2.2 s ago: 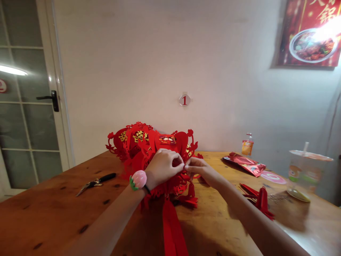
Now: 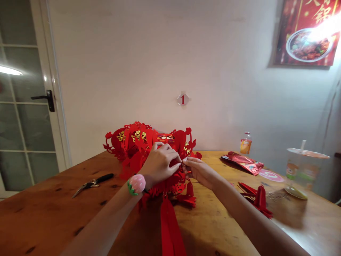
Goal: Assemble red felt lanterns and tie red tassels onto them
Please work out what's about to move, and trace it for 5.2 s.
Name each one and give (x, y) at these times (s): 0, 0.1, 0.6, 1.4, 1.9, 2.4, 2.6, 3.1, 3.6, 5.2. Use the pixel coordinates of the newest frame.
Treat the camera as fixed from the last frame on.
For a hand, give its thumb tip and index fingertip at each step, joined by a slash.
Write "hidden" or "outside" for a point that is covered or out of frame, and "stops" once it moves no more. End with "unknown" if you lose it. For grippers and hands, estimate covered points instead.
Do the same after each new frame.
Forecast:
left hand: (180, 163)/(181, 163) (180, 163)/(180, 164) (179, 162)/(178, 162) (181, 161)/(182, 161) (182, 158)/(186, 157) (180, 156)/(182, 158) (180, 156)/(181, 158) (179, 154)/(181, 155) (178, 150)/(180, 150) (239, 218)/(242, 210)
right hand: (184, 161)/(184, 164) (183, 162)/(183, 165) (183, 161)/(184, 165) (184, 158)/(182, 163) (183, 157)/(183, 162) (183, 155)/(183, 160) (183, 156)/(183, 161) (188, 150)/(191, 160) (152, 198)/(157, 196) (175, 170)/(172, 168)

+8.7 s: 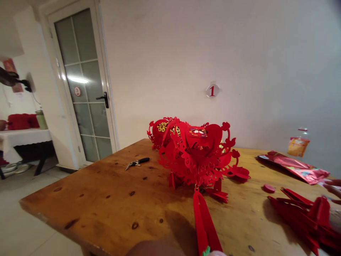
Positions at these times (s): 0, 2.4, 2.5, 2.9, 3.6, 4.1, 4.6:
red felt lantern with gold characters: (197, 155) (197, 155) (197, 155) (197, 155) (197, 155) (195, 148) (197, 147)

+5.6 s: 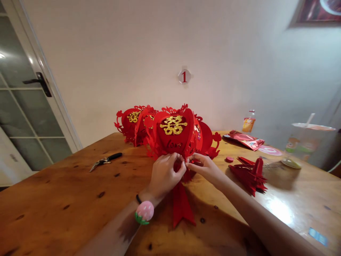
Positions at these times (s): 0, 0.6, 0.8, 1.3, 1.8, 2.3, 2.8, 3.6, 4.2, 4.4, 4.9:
red felt tassel: (246, 161) (246, 161) (246, 161) (261, 159) (272, 158) (253, 157) (250, 162) stops
left hand: (182, 163)/(182, 162) (181, 161)/(181, 159) (181, 162)/(181, 160) (182, 162)/(182, 160) (183, 161)/(182, 160) (183, 163)/(183, 161) (183, 163)/(183, 162) (185, 164)/(185, 162) (186, 166)/(185, 165) (187, 167)/(185, 167) (187, 168)/(187, 169)
right hand: (186, 165)/(187, 164) (186, 164)/(186, 162) (189, 187)/(190, 180) (242, 171)/(237, 166) (273, 153)/(272, 152) (246, 153)/(248, 151) (232, 140)/(233, 142) (191, 157)/(192, 162) (194, 158)/(193, 161) (193, 158)/(194, 163) (192, 160)/(192, 165)

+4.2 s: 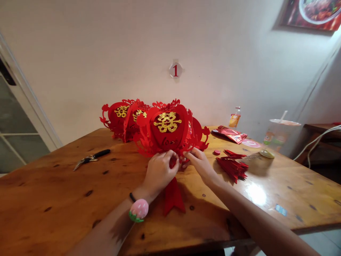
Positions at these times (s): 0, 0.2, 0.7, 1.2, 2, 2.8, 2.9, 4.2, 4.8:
left hand: (176, 160)/(176, 160) (177, 161)/(176, 162) (178, 162)/(178, 163) (178, 164)/(178, 163) (177, 153)/(176, 156) (184, 162)/(186, 165) (184, 162)/(186, 165) (185, 162)/(183, 165) (187, 169)/(192, 163)
right hand: (184, 153)/(183, 155) (183, 152)/(184, 157) (182, 154)/(182, 160) (181, 155)/(182, 161) (182, 155)/(184, 162) (185, 166)/(181, 158) (185, 166)/(182, 158) (185, 162)/(184, 160) (259, 143)/(256, 143)

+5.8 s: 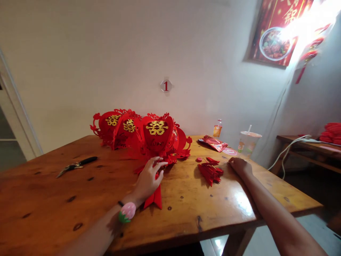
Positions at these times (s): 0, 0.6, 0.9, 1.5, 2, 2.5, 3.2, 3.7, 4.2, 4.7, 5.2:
red felt lantern with gold characters: (159, 139) (159, 139) (156, 139) (152, 140) (156, 139) (151, 140) (140, 143) stops
left hand: (161, 170)/(168, 163) (155, 170)/(162, 161) (154, 169)/(159, 161) (156, 171)/(157, 158) (157, 170)/(161, 162) (152, 165)/(156, 162) (152, 162)/(153, 163) (152, 163)/(152, 163) (151, 164)/(151, 166) (152, 165)/(150, 165) (151, 161)/(151, 162)
right hand: (230, 161)/(229, 161) (197, 146)/(199, 139) (182, 142)/(184, 143) (159, 139)/(161, 136) (162, 156)/(162, 155) (158, 161)/(158, 161) (156, 163)/(156, 162) (155, 164)/(156, 164) (154, 165)/(155, 166) (154, 163)/(154, 164) (155, 162)/(155, 162)

